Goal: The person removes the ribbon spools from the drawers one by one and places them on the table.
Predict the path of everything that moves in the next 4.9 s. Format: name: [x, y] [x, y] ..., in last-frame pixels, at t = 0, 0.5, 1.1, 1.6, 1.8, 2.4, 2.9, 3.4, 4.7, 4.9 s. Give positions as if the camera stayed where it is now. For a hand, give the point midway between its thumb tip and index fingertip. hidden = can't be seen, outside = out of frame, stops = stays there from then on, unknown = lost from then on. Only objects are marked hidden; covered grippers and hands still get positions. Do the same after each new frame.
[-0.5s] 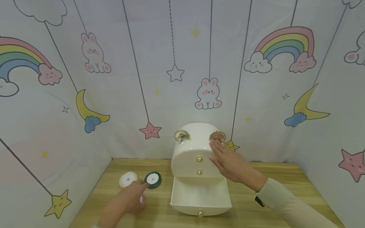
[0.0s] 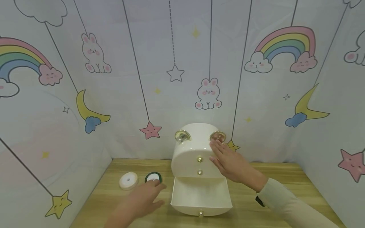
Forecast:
left hand: [162, 193] [179, 200] [196, 217] [201, 221] [202, 222] [199, 222] [201, 224] [202, 223] [200, 214] [199, 206]

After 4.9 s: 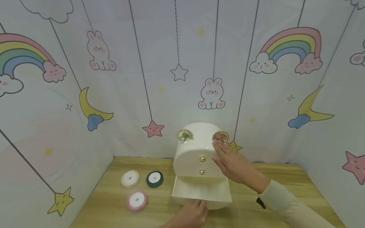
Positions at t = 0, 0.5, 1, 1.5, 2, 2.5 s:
white drawer with gold knob: [202, 192] [203, 188] [202, 184] [202, 181] stops
left hand: [200, 206] [200, 198] [199, 190] [199, 185] [198, 181] [198, 182]

